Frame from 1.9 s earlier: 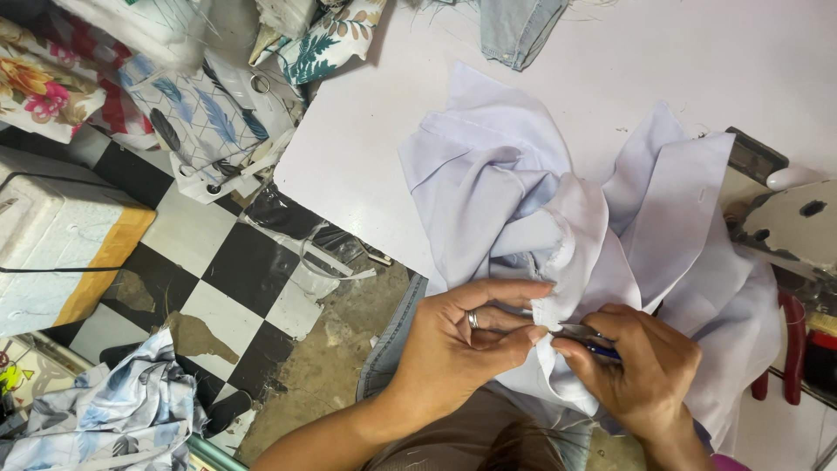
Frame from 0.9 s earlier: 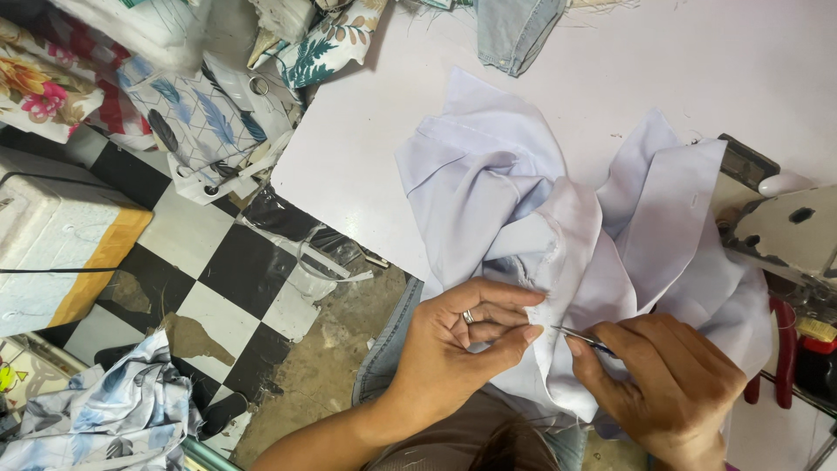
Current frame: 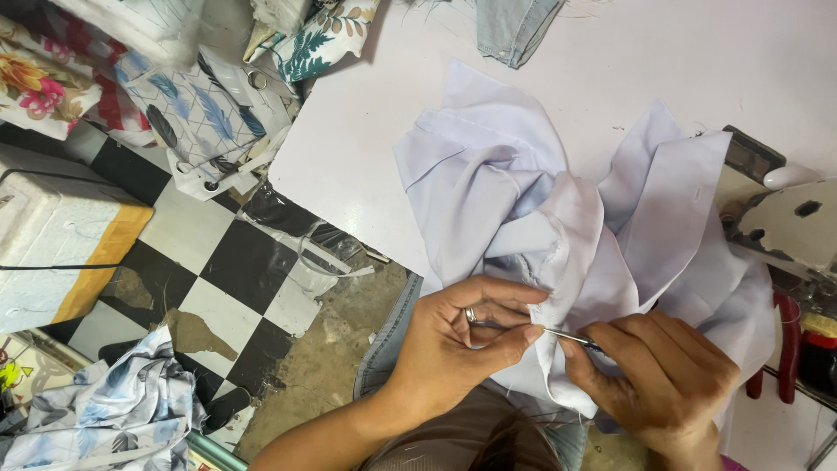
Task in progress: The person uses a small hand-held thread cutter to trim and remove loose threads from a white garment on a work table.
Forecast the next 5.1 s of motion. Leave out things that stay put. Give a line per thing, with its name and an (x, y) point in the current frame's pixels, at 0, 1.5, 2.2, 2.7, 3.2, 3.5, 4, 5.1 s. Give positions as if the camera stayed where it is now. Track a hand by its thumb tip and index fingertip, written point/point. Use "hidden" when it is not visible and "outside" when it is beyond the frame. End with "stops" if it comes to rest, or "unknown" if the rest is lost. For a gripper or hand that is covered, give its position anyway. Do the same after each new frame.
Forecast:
white shirt: (575, 249) (578, 248) (617, 263) stops
blue-handled thread snips: (585, 341) (614, 346) (677, 335) (702, 327) (611, 375) (621, 374) (614, 384) (613, 384)
left hand: (540, 336)/(542, 299) (544, 332)/(543, 296) (569, 336)/(560, 328) (568, 322)/(564, 332) (580, 332)/(576, 344) (580, 338)/(576, 343) (581, 337)/(580, 341) (587, 334)/(577, 346)
right hand: (564, 333)/(593, 343) (573, 338)/(600, 339) (647, 334)/(620, 301) (663, 333)/(668, 302) (590, 363)/(611, 362) (598, 360)/(617, 361) (599, 368)/(615, 371) (597, 366)/(612, 371)

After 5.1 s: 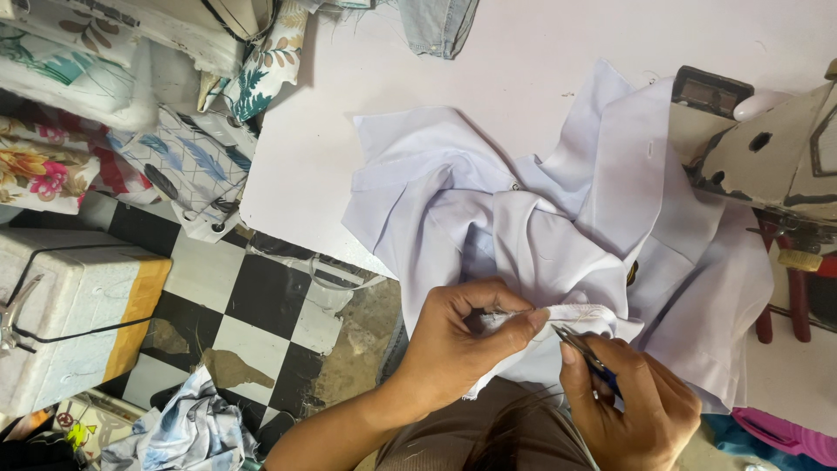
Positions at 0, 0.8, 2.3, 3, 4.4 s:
blue-handled thread snips: (588, 358) (584, 349) (586, 346) (595, 346) (694, 434)
left hand: (546, 315)/(539, 328) (554, 319)/(539, 334) (550, 309)/(532, 336) (550, 309)/(533, 335) (539, 290)/(533, 309)
right hand: (570, 343)/(587, 345) (568, 340)/(576, 346) (575, 336)/(596, 341) (570, 334)/(590, 336) (640, 393)/(672, 431)

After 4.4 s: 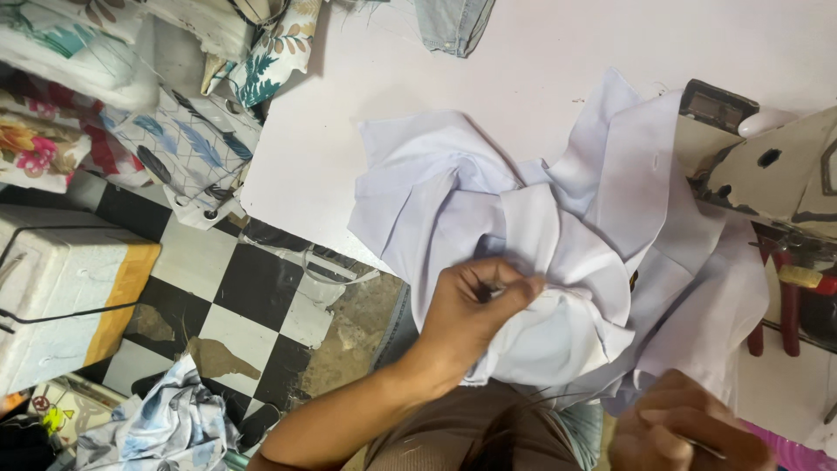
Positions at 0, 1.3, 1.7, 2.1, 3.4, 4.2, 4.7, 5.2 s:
white shirt: (562, 242) (556, 243) (558, 246) (557, 238) (551, 244) (586, 264) (450, 290) (514, 223)
blue-handled thread snips: (693, 442) (616, 375) (630, 331) (632, 354) (653, 324) (577, 338) (373, 323) outside
left hand: (547, 294)/(540, 313) (557, 320)/(541, 340) (560, 331)/(562, 328) (553, 317)/(552, 321) (544, 314)/(553, 332) (414, 149)/(415, 141) outside (480, 230)/(474, 231)
right hand: (641, 400)/(671, 439) (566, 377)/(617, 354) (578, 347)/(581, 331) (597, 371)/(609, 326) (617, 338)/(644, 342) (573, 315)/(552, 318) (349, 324)/(375, 310) outside

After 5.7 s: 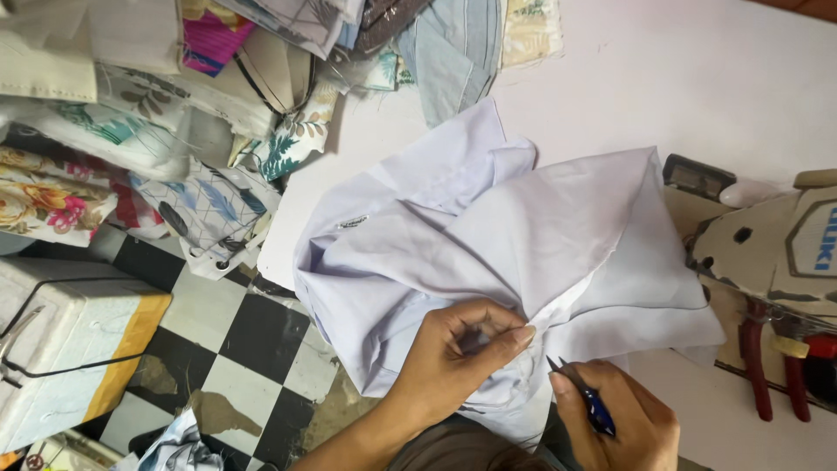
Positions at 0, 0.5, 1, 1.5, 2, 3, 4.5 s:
left hand: (530, 334)/(527, 341) (533, 344)/(531, 345) (536, 350)/(536, 350) (537, 349)/(537, 352) (535, 349)/(536, 353) (537, 350)/(536, 353) (543, 356)/(539, 365)

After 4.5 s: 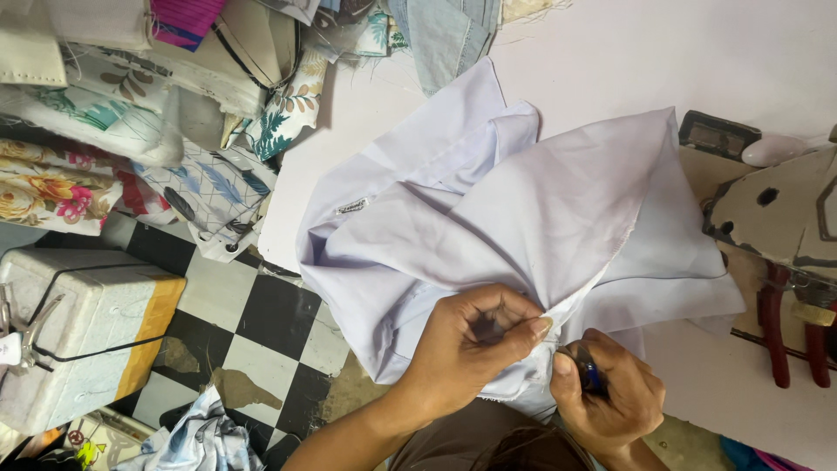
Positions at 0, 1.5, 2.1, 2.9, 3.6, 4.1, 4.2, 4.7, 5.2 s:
blue-handled thread snips: (585, 368) (573, 382) (576, 383) (576, 382) (591, 379) (583, 381) stops
right hand: (558, 355)/(571, 363) (553, 365)/(568, 384) (550, 369)/(570, 380) (554, 361)/(573, 381) (565, 361)/(583, 374) (561, 362)/(582, 382) stops

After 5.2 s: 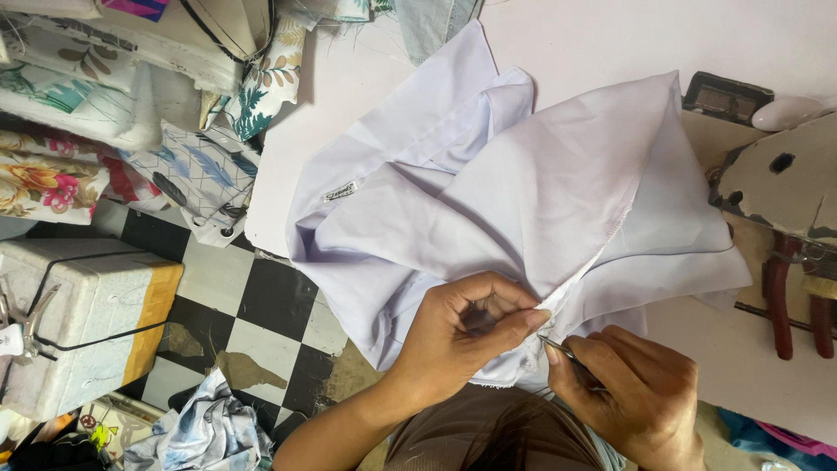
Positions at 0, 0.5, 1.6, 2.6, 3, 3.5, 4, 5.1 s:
blue-handled thread snips: (575, 361) (619, 358) (591, 374) (595, 387) (591, 386) (585, 381) (577, 375) (610, 367)
left hand: (543, 323)/(539, 318) (545, 321)/(544, 317) (540, 340)/(556, 307) (543, 345)/(559, 323) (545, 345)/(558, 324) (539, 346)/(553, 322) (539, 344)/(552, 323) (521, 319)/(531, 297)
right hand: (555, 344)/(575, 363) (575, 347)/(592, 338) (541, 349)/(570, 349) (574, 369)/(572, 381) (571, 369)/(573, 377) (562, 366)/(567, 376) (558, 361)/(564, 369) (591, 365)/(581, 360)

